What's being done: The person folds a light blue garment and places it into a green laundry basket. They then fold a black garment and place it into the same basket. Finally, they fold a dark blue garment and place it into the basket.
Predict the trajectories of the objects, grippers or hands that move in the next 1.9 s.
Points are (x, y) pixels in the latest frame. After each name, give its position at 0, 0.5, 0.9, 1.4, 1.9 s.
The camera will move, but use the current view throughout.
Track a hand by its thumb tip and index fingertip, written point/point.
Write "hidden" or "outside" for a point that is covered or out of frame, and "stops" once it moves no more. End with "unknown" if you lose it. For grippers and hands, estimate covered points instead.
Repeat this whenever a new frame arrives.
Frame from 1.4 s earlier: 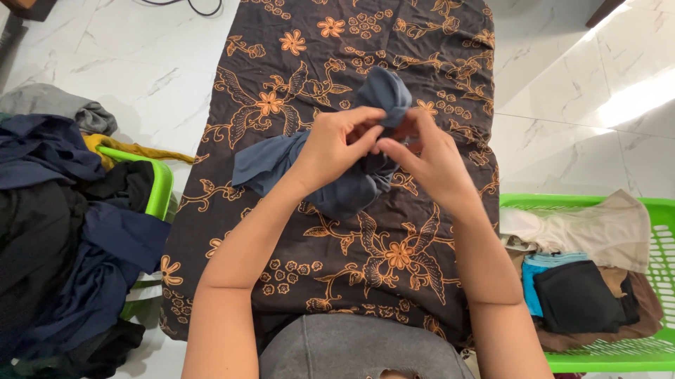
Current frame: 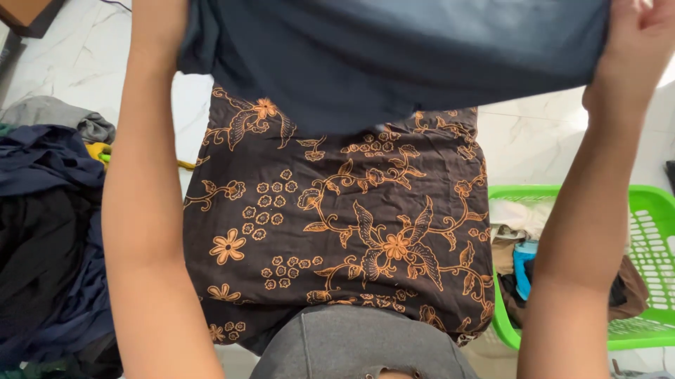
slate blue shirt: (385, 58) (376, 82) (362, 52) (336, 153) (333, 175)
right hand: outside (642, 4)/outside outside (540, 176)/(536, 170) (485, 137)/(476, 139)

